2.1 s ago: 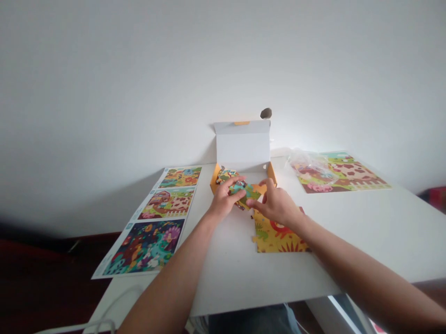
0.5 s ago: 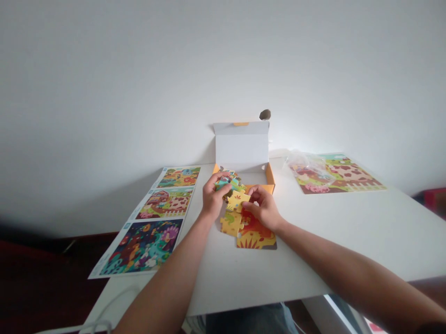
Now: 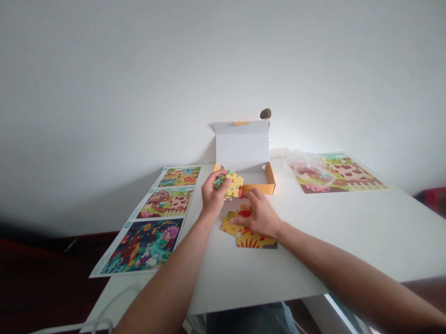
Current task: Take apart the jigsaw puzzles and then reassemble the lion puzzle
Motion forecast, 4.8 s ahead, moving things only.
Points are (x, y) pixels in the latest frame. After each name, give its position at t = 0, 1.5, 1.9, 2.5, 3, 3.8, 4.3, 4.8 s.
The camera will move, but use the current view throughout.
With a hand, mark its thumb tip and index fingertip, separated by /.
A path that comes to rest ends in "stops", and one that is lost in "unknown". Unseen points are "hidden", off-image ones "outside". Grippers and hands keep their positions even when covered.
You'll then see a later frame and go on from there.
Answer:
yellow lion puzzle section: (251, 226) (255, 228) (257, 230) (260, 208) (262, 208) (260, 207) (256, 200) (258, 196)
stack of lion puzzle pieces: (229, 184) (230, 185) (231, 186) (242, 195) (246, 200) (244, 200) (238, 194) (237, 192)
left hand: (231, 179)/(228, 172) (229, 178)/(223, 172) (229, 178)/(223, 172) (249, 191)/(251, 186) (257, 206)/(256, 191) (255, 206)/(256, 189) (247, 195)/(245, 181) (243, 189)/(240, 177)
right hand: (233, 220)/(240, 200) (236, 212)/(247, 203) (236, 209)/(248, 210) (257, 182)/(267, 190) (261, 178)/(269, 188) (271, 176)/(274, 191) (286, 172)/(285, 187) (267, 179)/(269, 190)

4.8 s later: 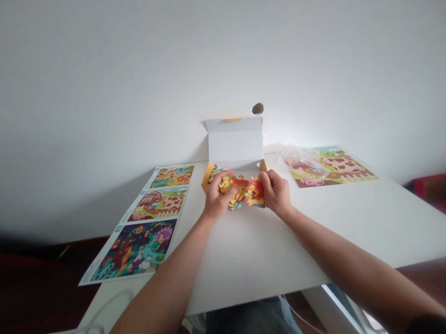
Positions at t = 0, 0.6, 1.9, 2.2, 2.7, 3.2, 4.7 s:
orange puzzle box: (236, 166) (236, 166) (236, 166) (238, 170) (245, 173) (237, 175) (278, 214)
stack of lion puzzle pieces: (230, 189) (253, 201) (244, 199) (262, 170) (260, 184) (256, 186) hidden
empty clear plastic bag: (302, 161) (302, 161) (302, 161) (302, 161) (302, 161) (302, 161) (280, 159)
left hand: (237, 186)/(233, 174) (256, 207)/(257, 185) (236, 196)/(234, 172) (236, 192)/(242, 192) (214, 177)/(209, 171) (190, 167)/(209, 167) (241, 186)/(235, 169)
right hand: (260, 175)/(263, 186) (269, 175)/(262, 183) (248, 206)/(241, 194) (261, 176)/(267, 162) (267, 176)/(273, 157) unknown

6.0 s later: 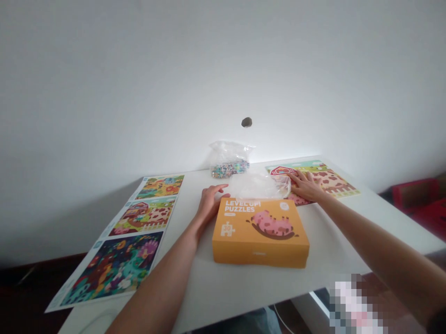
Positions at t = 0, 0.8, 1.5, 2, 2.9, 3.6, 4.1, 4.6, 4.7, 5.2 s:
orange puzzle box: (260, 230) (262, 235) (258, 223) (244, 182) (277, 189) (293, 177) (311, 163) stops
empty clear plastic bag: (258, 186) (239, 224) (299, 217) (265, 150) (289, 176) (284, 164) (303, 155) (302, 157) (301, 154) (266, 144)
farm jigsaw puzzle: (314, 182) (313, 184) (313, 182) (299, 204) (273, 229) (271, 224) (271, 219) stops
left hand: (228, 194)/(228, 186) (221, 197)/(225, 193) (254, 246)/(257, 209) (238, 191)/(229, 173) (254, 204)/(244, 175) (252, 219)/(248, 197) (253, 220)/(252, 199) (252, 221)/(253, 200) (252, 221)/(252, 200) (247, 198)/(243, 184)
right hand: (289, 186)/(288, 173) (287, 188)/(289, 174) (287, 193)/(290, 175) (266, 208)/(271, 189) (286, 195)/(300, 167) (280, 189)/(276, 168) (310, 166)/(304, 158) (310, 161)/(312, 158) (310, 161)/(311, 162) (290, 156)/(288, 158)

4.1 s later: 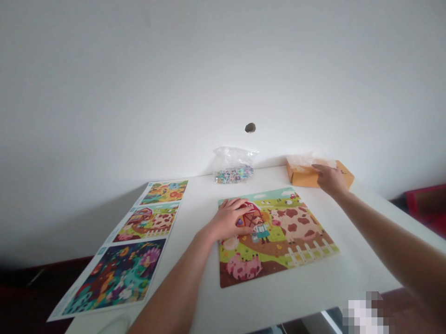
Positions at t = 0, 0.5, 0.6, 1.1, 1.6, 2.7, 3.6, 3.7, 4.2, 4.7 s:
empty clear plastic bag: (310, 161) (309, 164) (309, 161) (270, 152) (244, 193) (282, 166) (273, 168) stops
left hand: (254, 233)/(254, 209) (253, 234)/(255, 210) (253, 234)/(255, 210) (249, 210)/(245, 193) (234, 199)/(234, 189) (241, 213)/(242, 202) (227, 204)/(226, 198) (227, 202)/(226, 195) (230, 195)/(227, 190) (227, 192)/(229, 199)
right hand: (318, 174)/(312, 165) (318, 169)/(320, 166) (319, 169)/(319, 169) (295, 166)/(294, 168) (266, 189)/(260, 186) (316, 165)/(321, 157) (234, 210)/(235, 198) (234, 207)/(235, 198) (228, 216)/(232, 217) (229, 219)/(237, 221)

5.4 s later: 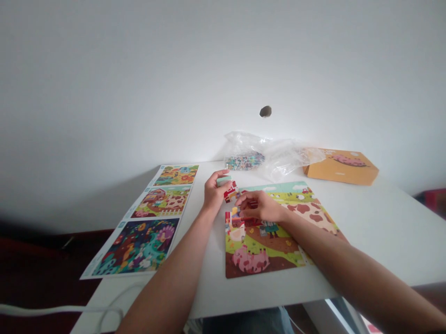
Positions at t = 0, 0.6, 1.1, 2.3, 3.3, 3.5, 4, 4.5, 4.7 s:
stack of farm puzzle pieces: (226, 186) (235, 196) (235, 195) (223, 184) (234, 189) (238, 191) (230, 189) (240, 192) (239, 192)
left hand: (233, 182)/(228, 172) (243, 196)/(246, 184) (245, 187)/(242, 178) (229, 178)/(226, 175) (240, 185)/(236, 178) (240, 180)/(240, 176) (232, 182)/(227, 176) (253, 196)/(249, 180) (252, 197)/(250, 181)
right hand: (240, 218)/(237, 208) (248, 211)/(242, 200) (246, 196)/(248, 184) (248, 200)/(244, 181) (257, 182)/(255, 183) (249, 189)/(247, 189) (245, 208)/(249, 199) (256, 200)/(250, 195) (262, 201)/(250, 193)

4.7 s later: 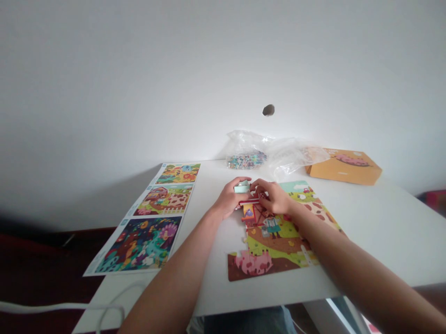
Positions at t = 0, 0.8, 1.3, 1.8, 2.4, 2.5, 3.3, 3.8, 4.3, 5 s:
farm jigsaw puzzle: (285, 228) (285, 228) (285, 228) (285, 228) (278, 223) (272, 218) (270, 222) stops
stack of farm puzzle pieces: (242, 191) (244, 191) (242, 189) (247, 190) (228, 179) (225, 180) (224, 182) (237, 192) (235, 188) (240, 190)
left hand: (254, 196)/(252, 179) (255, 202)/(255, 179) (251, 196)/(248, 175) (255, 192)/(253, 177) (234, 178)/(227, 165) (230, 178)/(224, 166) (230, 174)/(224, 168) (245, 197)/(249, 182) (243, 196)/(243, 176) (249, 192)/(252, 178)
right hand: (264, 200)/(252, 191) (265, 205)/(257, 198) (267, 207)/(261, 208) (253, 191)/(254, 179) (239, 223)/(242, 197) (233, 215)/(241, 196) (242, 209)/(234, 199) (248, 204)/(243, 191) (251, 203)/(247, 183) (248, 191)/(255, 180)

